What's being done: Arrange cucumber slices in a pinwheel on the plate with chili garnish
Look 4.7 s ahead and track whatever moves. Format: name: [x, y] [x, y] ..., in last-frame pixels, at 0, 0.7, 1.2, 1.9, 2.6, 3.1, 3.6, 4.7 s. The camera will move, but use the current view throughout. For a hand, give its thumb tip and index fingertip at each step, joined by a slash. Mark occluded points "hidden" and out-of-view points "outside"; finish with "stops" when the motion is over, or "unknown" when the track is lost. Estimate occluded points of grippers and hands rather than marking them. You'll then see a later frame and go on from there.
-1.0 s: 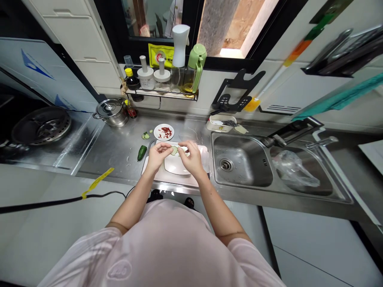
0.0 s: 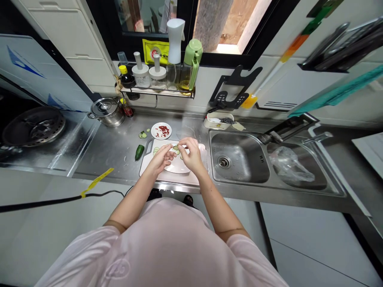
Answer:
thin cucumber slice: [176, 148] [178, 149] [179, 151] [175, 165] stops
left hand: [172, 144]/[173, 147] [178, 145]/[173, 136] [178, 152]/[177, 145] [175, 165]/[176, 159] stops
right hand: [179, 145]/[178, 147] [182, 147]/[181, 150] [181, 155]/[180, 156] [179, 167]/[178, 169] stops

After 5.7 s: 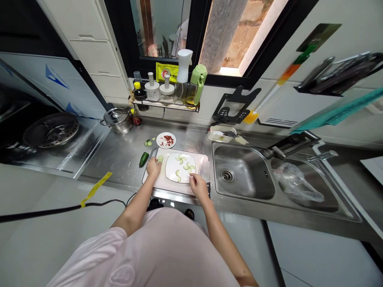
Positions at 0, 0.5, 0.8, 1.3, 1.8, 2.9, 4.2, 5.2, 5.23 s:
thin cucumber slice: [159, 160] [163, 159] [180, 161] [181, 161] [181, 157] [182, 156] [180, 164] [178, 173] [178, 173]
left hand: [160, 162]/[157, 160] [164, 159]/[160, 159] [178, 163]/[175, 161] [179, 159]/[177, 157] [177, 151]/[179, 159] [183, 156]/[178, 148] [178, 167]/[176, 164] [174, 176]/[176, 175] [174, 176]/[176, 175]
right hand: [192, 178]/[189, 175] [189, 175]/[187, 173] [184, 165]/[183, 161] [185, 160]/[183, 162] [185, 155]/[183, 157] [185, 157]/[184, 160] [183, 165]/[183, 166] [180, 173]/[181, 173] [181, 173]/[181, 173]

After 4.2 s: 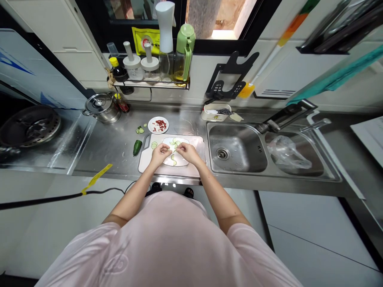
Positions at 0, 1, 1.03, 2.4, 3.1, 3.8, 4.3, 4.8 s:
thin cucumber slice: [173, 149] [173, 157] stops
thin cucumber slice: [154, 146] [154, 146] [154, 146] [154, 146] [153, 146] [155, 145] [162, 142] [169, 144]
left hand: [172, 152]/[170, 149] [170, 161]/[172, 159] [170, 161]/[172, 160] [170, 162]/[173, 161] [153, 147]/[151, 145] [155, 144]/[153, 144] [163, 142]/[159, 141] [170, 146]/[167, 144]
right hand: [177, 150]/[178, 150] [176, 158]/[176, 157] [176, 158]/[176, 158] [177, 158]/[176, 158] [180, 157]/[179, 156] [181, 154]/[179, 154] [174, 144]/[172, 142] [171, 143]/[168, 143]

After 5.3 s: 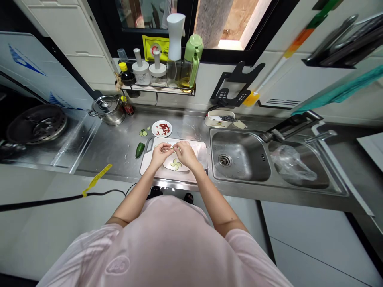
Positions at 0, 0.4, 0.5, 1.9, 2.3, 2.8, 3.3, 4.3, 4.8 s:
left hand: [174, 150]/[170, 147] [169, 146]/[175, 156] [170, 146]/[175, 155] [171, 148]/[168, 146] [169, 152]/[167, 149] [167, 152]/[169, 149] [168, 152]/[169, 149] [168, 152]/[170, 149] [155, 149]/[155, 146]
right hand: [175, 148]/[173, 149] [176, 146]/[174, 148] [176, 147]/[174, 148] [173, 152]/[172, 153] [171, 154]/[171, 156] [172, 154]/[172, 154] [172, 154]/[173, 154] [172, 155]/[173, 155] [187, 153]/[186, 153]

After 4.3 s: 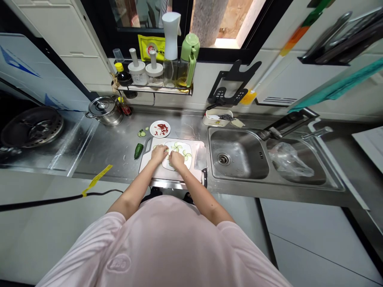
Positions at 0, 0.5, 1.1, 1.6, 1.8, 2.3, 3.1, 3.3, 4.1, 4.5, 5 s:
thin cucumber slice: [156, 148] [156, 148] [156, 147] [159, 146] [162, 146] [169, 148] [171, 149] [172, 150] [168, 146] stops
left hand: [167, 152]/[168, 150] [153, 150]/[153, 146] [156, 149]/[154, 147] [157, 147]/[156, 145] [161, 146]/[159, 144] [170, 148]/[166, 144] [167, 143]/[176, 154] [170, 145]/[172, 149] [170, 147]/[164, 145] stops
right hand: [171, 155]/[171, 155] [186, 153]/[184, 153] [192, 161]/[190, 161] [189, 159]/[187, 159] [186, 153]/[184, 152] [172, 145]/[170, 145] stops

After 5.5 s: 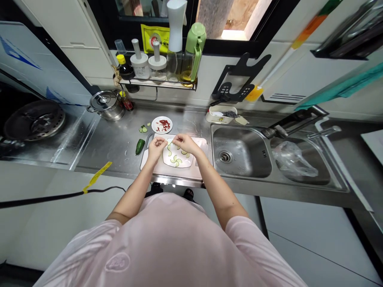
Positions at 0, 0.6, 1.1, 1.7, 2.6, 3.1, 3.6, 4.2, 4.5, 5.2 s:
thin cucumber slice: [169, 143] [169, 148] [169, 149] [170, 150] [170, 150] [170, 151] [169, 149] [169, 149] [169, 149] hidden
small cucumber slice: [144, 129] [144, 129] [144, 129] [144, 129] [144, 129] [144, 129] [144, 129] [144, 129] [144, 129] [179, 145]
left hand: [167, 143]/[164, 141] [167, 151]/[165, 149] [164, 151]/[166, 149] [168, 152]/[170, 151] [168, 153]/[169, 153] [168, 153]/[169, 153] [162, 137]/[162, 136] [162, 129]/[161, 129] [162, 128]/[161, 129] [179, 142]/[178, 143]
right hand: [173, 141]/[174, 143] [172, 149]/[172, 150] [172, 149]/[172, 149] [173, 148]/[173, 147] [174, 148]/[174, 148] [174, 150]/[174, 150] [181, 152]/[179, 151] [187, 153]/[185, 153] [188, 152]/[186, 152] [185, 144]/[184, 144]

